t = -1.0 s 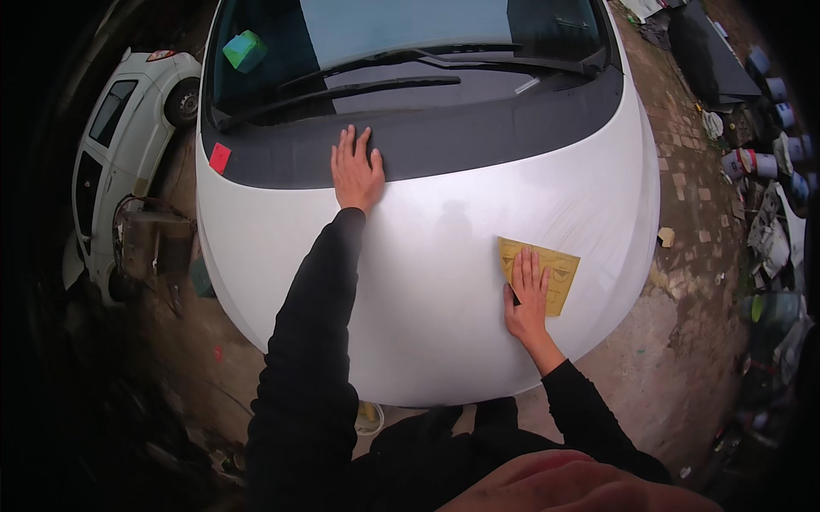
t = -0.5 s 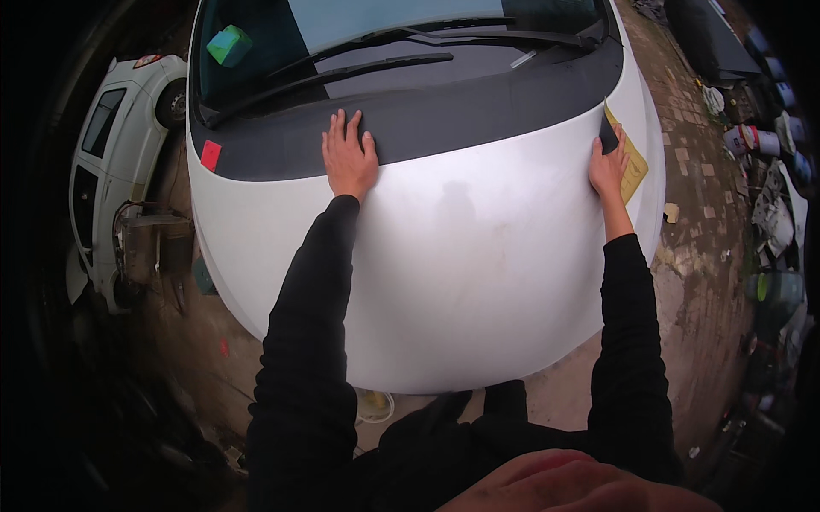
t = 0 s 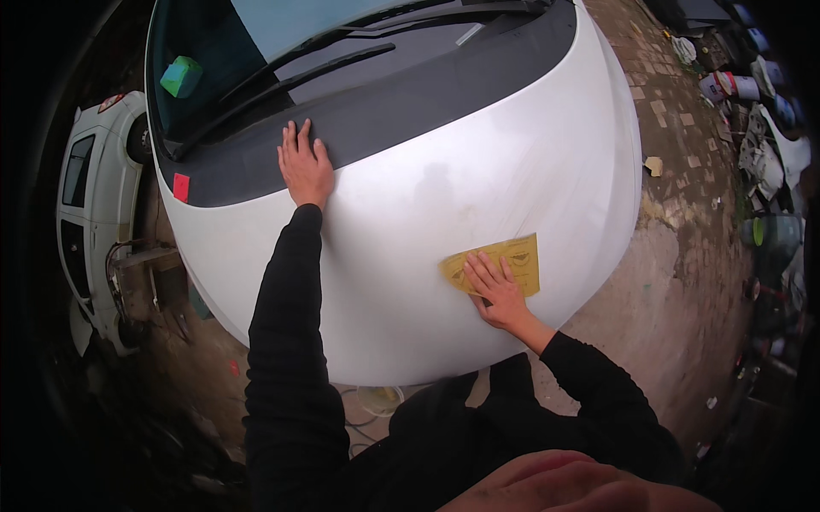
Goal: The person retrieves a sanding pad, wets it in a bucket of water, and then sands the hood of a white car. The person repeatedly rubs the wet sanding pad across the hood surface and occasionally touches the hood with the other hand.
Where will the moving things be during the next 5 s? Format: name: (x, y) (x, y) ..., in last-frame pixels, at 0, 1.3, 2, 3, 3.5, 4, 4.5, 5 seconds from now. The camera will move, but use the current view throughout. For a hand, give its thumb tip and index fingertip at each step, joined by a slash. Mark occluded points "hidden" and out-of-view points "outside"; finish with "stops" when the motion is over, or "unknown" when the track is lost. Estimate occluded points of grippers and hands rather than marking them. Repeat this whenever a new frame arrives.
yellow sandpaper sheet with black reverse: (497, 268) (543, 199) (561, 268) (594, 118) (582, 264) (586, 172) (543, 273) (423, 277)
left hand: (317, 141)/(306, 120) (314, 141)/(304, 120) (296, 145)/(294, 123) (429, 458)/(431, 459) (376, 427)/(383, 422) (395, 424)/(404, 419) (409, 425)/(418, 418) (392, 429)/(404, 424)
right hand: (479, 290)/(468, 260) (525, 227)/(509, 200) (548, 300)/(535, 275) (567, 121)/(573, 95) (555, 268)/(572, 243) (553, 169)/(566, 139) (522, 292)/(520, 261) (419, 302)/(394, 277)

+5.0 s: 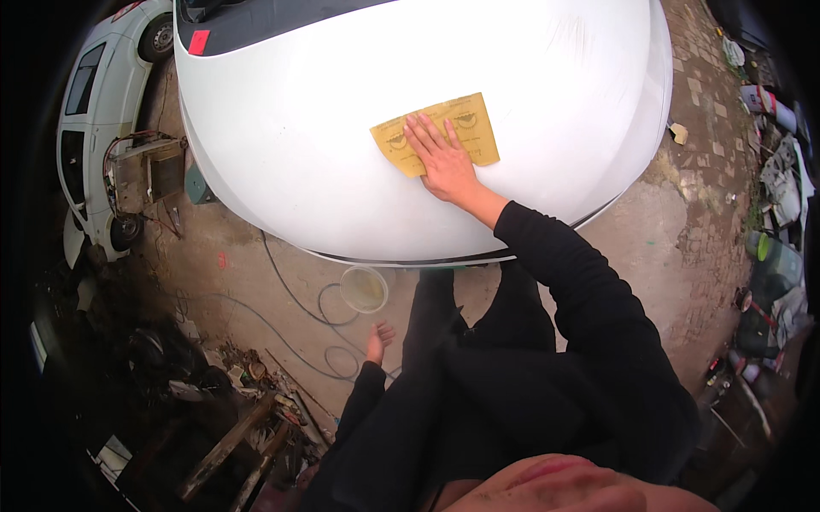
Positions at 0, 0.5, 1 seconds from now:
yellow sandpaper sheet with black reverse: (437, 133) (420, 81) (466, 87)
left hand: (371, 322)/(385, 319) (359, 337)/(372, 336) (347, 302)/(360, 300)
right hand: (427, 162)/(407, 126) (397, 102)/(388, 65) (436, 96)/(436, 62)

